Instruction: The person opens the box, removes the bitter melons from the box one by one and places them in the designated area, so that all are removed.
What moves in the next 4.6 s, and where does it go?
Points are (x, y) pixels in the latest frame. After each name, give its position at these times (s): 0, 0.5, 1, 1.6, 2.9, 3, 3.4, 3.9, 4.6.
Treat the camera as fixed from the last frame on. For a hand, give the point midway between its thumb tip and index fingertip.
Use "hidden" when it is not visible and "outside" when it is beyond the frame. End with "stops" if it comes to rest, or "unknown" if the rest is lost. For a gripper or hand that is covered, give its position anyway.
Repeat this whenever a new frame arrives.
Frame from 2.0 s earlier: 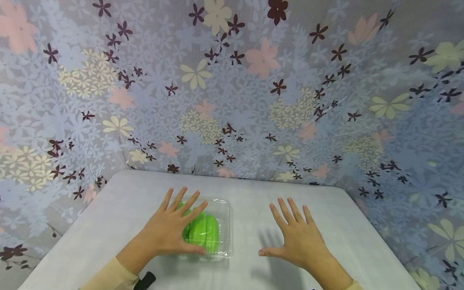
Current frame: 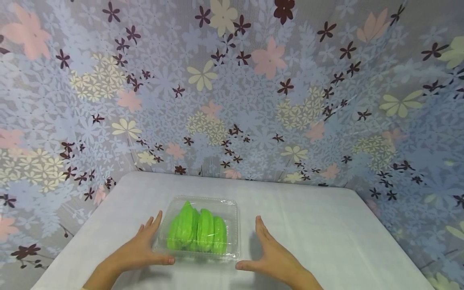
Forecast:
clear plastic clamshell box: (201, 229) (204, 228) (208, 227) (209, 226) (210, 226) (210, 225) (207, 221) stops
left hand: (173, 232) (179, 231) (183, 229) unknown
right hand: (253, 236) (245, 237) (245, 234) (245, 234) (243, 234) (243, 235) (240, 237) (242, 235) (243, 234)

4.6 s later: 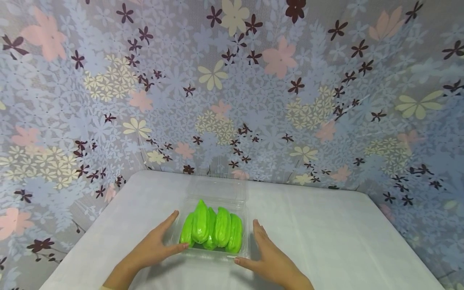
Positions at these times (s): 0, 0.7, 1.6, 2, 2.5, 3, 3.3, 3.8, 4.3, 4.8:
right hand: (251, 235) (252, 221) (248, 215) (243, 216) (241, 216) (238, 217) (236, 217) (235, 217) (233, 217) (231, 215)

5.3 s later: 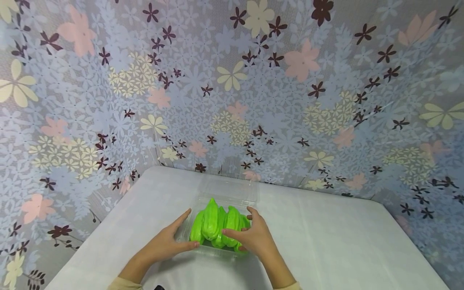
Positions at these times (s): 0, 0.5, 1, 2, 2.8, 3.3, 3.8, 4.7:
green bitter melon: (233, 226) (233, 226) (228, 225) (231, 223) (234, 223) (238, 222) (240, 219) (250, 214)
right hand: (242, 216) (238, 218) (236, 220) (237, 221) (241, 221) (245, 220) (248, 216) (257, 212)

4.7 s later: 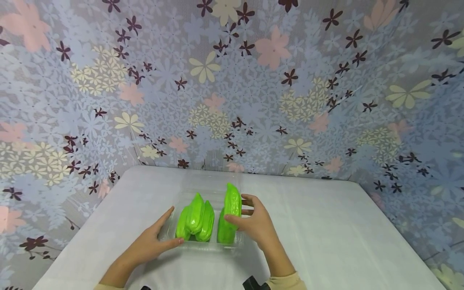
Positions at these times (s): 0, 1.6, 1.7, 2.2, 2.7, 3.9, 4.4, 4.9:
green bitter melon: (233, 205) (251, 202) (253, 202) (261, 203) (267, 204) (277, 210) (282, 214) (282, 217)
right hand: (239, 203) (257, 199) (258, 199) (267, 200) (273, 202) (283, 207) (287, 211) (288, 213)

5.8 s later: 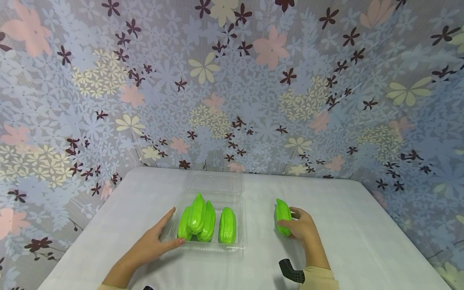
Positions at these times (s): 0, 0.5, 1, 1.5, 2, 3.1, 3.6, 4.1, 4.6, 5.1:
green bitter melon: (283, 217) (282, 218) (272, 218) stops
right hand: (289, 214) (290, 210) (292, 206) (288, 202) (283, 201) (267, 198) (257, 198) (250, 199) (244, 201) (236, 201)

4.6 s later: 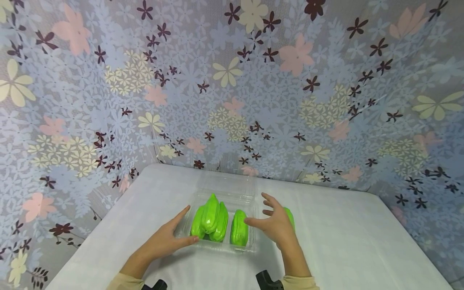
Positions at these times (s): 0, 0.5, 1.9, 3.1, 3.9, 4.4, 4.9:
right hand: (259, 204) (251, 204) (231, 209) (218, 213) (216, 212) (214, 211) (211, 209)

